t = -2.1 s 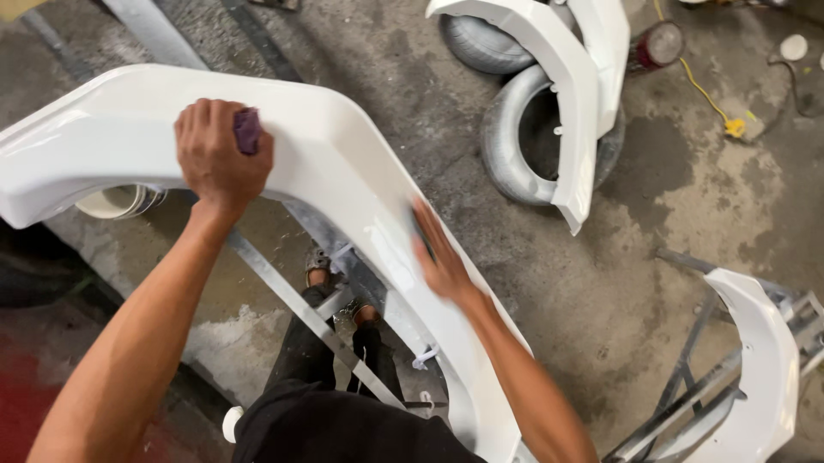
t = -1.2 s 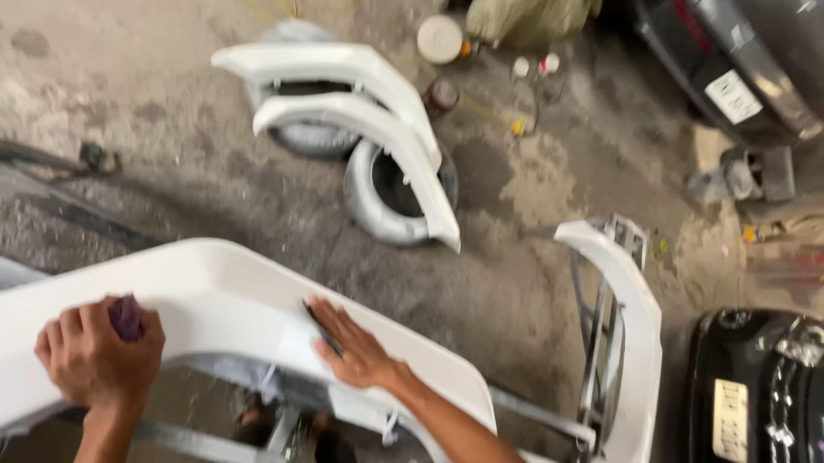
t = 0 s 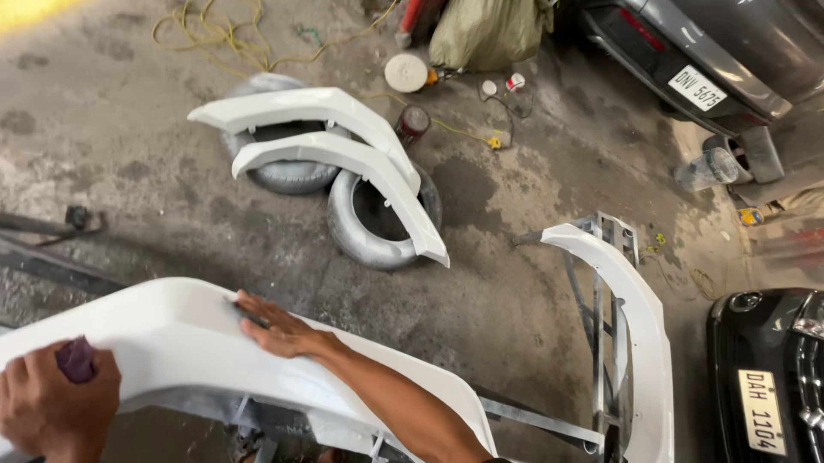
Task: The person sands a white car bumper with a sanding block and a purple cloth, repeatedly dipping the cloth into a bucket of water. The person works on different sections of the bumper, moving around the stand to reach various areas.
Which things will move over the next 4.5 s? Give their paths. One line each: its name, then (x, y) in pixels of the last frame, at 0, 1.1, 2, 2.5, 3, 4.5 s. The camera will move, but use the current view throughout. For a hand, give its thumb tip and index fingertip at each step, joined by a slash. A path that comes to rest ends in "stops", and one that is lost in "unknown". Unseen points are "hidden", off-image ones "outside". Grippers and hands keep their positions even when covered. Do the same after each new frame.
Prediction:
purple cloth: (76, 359) (83, 360) (50, 366) (44, 363) (38, 361) (60, 372)
dark grey sanding block: (251, 315) (308, 336) (267, 325) (338, 350) (334, 354) (287, 349)
left hand: (77, 368)/(65, 369) (88, 361)/(74, 365) (66, 345)/(47, 337) unknown
right hand: (254, 330)/(250, 304) (299, 343)/(286, 317) (265, 337)/(253, 315) (339, 365)/(327, 342) (339, 367)/(330, 339) (279, 361)/(272, 331)

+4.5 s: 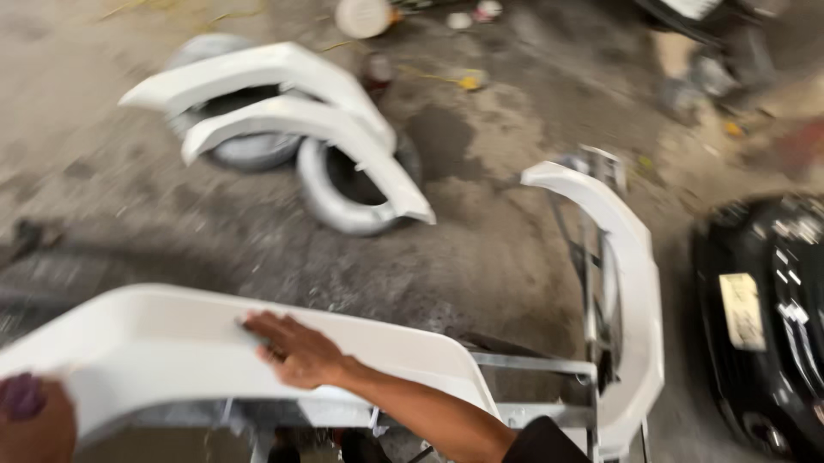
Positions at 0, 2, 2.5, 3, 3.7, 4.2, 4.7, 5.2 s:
purple cloth: (21, 396) (379, 360) (90, 370) outside (84, 388) (305, 348) (236, 343) outside
dark grey sanding block: (260, 337) (499, 426) (451, 412) (394, 396) outside outside outside outside
left hand: (80, 363)/(83, 369) (372, 357)/(377, 346) (88, 355)/(57, 350) outside (114, 396)/(116, 365) (328, 360)/(341, 332) (219, 357)/(251, 321) outside
right hand: (252, 351)/(242, 321) (493, 420)/(493, 411) unknown

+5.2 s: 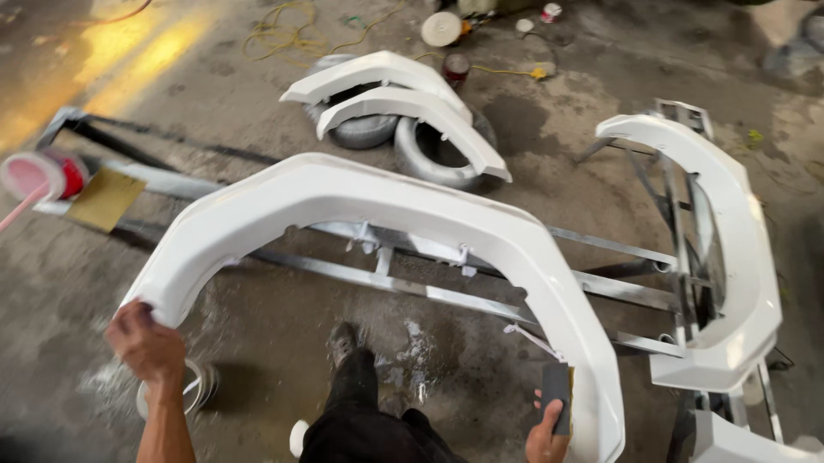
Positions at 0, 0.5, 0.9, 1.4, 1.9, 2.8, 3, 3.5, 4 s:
purple cloth: (142, 313) outside outside (126, 454) (153, 407) (104, 401) (147, 336) (534, 312) (624, 331)
dark grey sanding block: (556, 395) (487, 363) (258, 392) (103, 436) hidden hidden hidden (432, 363) (546, 242)
small white water bucket: (180, 390) (180, 390) (180, 390) (180, 390) (167, 395) (148, 388) hidden hidden hidden
left hand: (144, 314)/(140, 299) outside outside (76, 435)/(90, 420) (135, 395)/(134, 396) (150, 380)/(170, 376) (210, 349)/(227, 351) (437, 335)/(448, 344) (548, 267)/(546, 251)
right hand: (560, 393)/(556, 386) (476, 350)/(476, 338) (251, 396)/(255, 408) (89, 433)/(104, 456) (126, 400)/(139, 397) (88, 404)/(98, 400) (133, 346)/(148, 338) (519, 303)/(531, 302) (610, 322)/(624, 319)

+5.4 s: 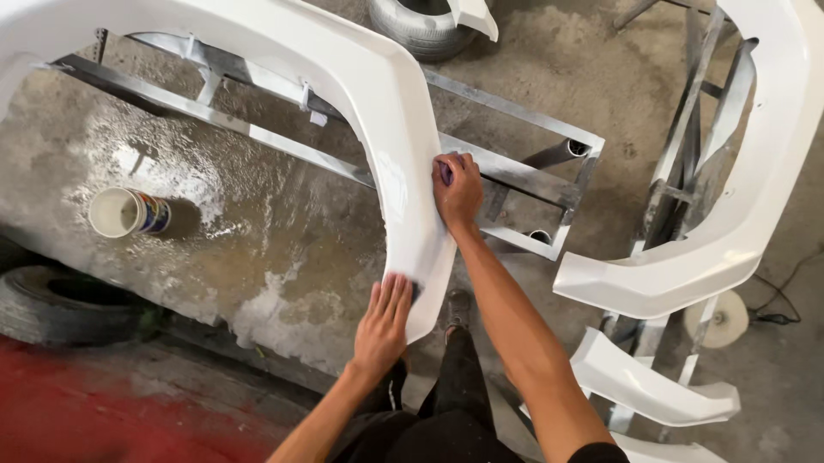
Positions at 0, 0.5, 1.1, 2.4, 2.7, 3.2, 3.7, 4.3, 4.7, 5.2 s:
purple cloth: (445, 172) (440, 157) (435, 132) (428, 144) (426, 142) (425, 143) (426, 143) stops
dark grey sanding block: (403, 289) (402, 233) (404, 242) (375, 92) (369, 88) (354, 120) (384, 186) (389, 173) (406, 244) (384, 328)
left hand: (399, 299)/(408, 268) (397, 286)/(398, 254) (400, 250)/(398, 215) (381, 146)/(375, 111) (369, 143)/(371, 103) (364, 161)/(354, 123) (377, 189)/(372, 149) (389, 229)/(388, 196) (392, 298)/(396, 267) (382, 329)/(390, 300)
right hand: (435, 169)/(438, 164) (430, 148)/(434, 143) (426, 128)/(432, 123) (419, 138)/(425, 128) stops

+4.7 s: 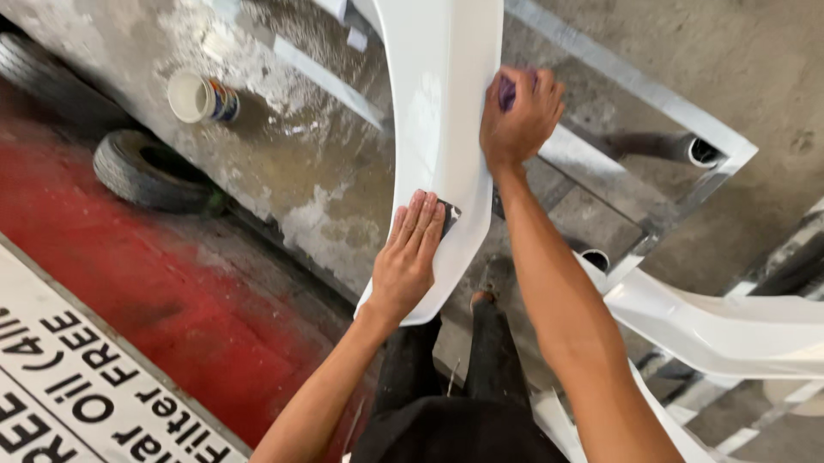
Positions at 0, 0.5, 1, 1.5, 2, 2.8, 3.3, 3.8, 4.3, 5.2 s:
purple cloth: (507, 91) (510, 88) (521, 87) (523, 85) (512, 85) (501, 87) (500, 88) (496, 91) stops
dark grey sanding block: (440, 216) (391, 303) (406, 280) (438, 201) (414, 248) (429, 205) (429, 135) (433, 88) (415, 152) (414, 99)
left hand: (409, 272)/(421, 240) (391, 301)/(405, 275) (394, 294)/(406, 264) (420, 258)/(424, 218) (411, 247)/(422, 207) (418, 202)/(423, 159) (421, 169)/(427, 121) (418, 166)/(425, 117) (413, 187)/(416, 139) (408, 110)/(404, 56)
right hand: (493, 78)/(502, 72) (496, 74)/(504, 70) (508, 73)/(516, 72) (509, 73)/(518, 68) (499, 77)/(507, 70) (489, 75)/(497, 69) (488, 78)/(495, 68) (484, 80)/(492, 70) stops

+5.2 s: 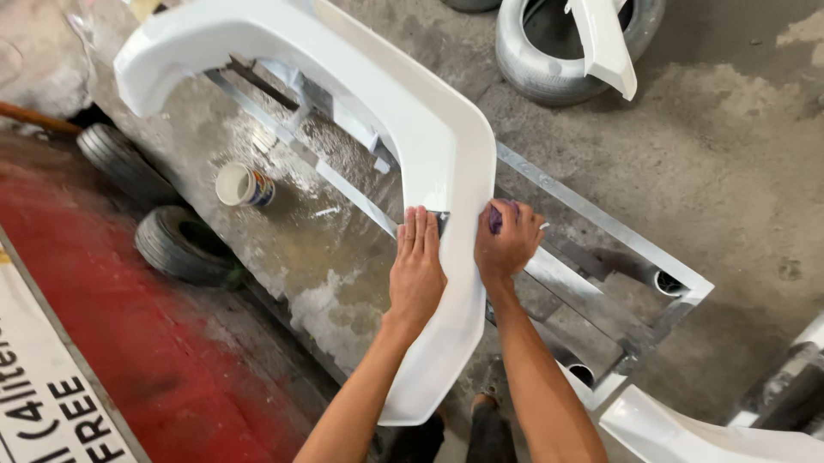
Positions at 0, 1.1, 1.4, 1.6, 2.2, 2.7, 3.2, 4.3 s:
dark grey sanding block: (431, 223) (436, 212) (437, 160) (441, 194) (438, 184) (440, 247) (429, 302) (430, 242)
left hand: (425, 230)/(425, 191) (433, 213)/(430, 174) (431, 206)/(436, 166) (434, 211)/(438, 169) (429, 226)/(437, 186) (426, 241)/(443, 205) (420, 302)/(431, 266) (414, 300)/(423, 264)

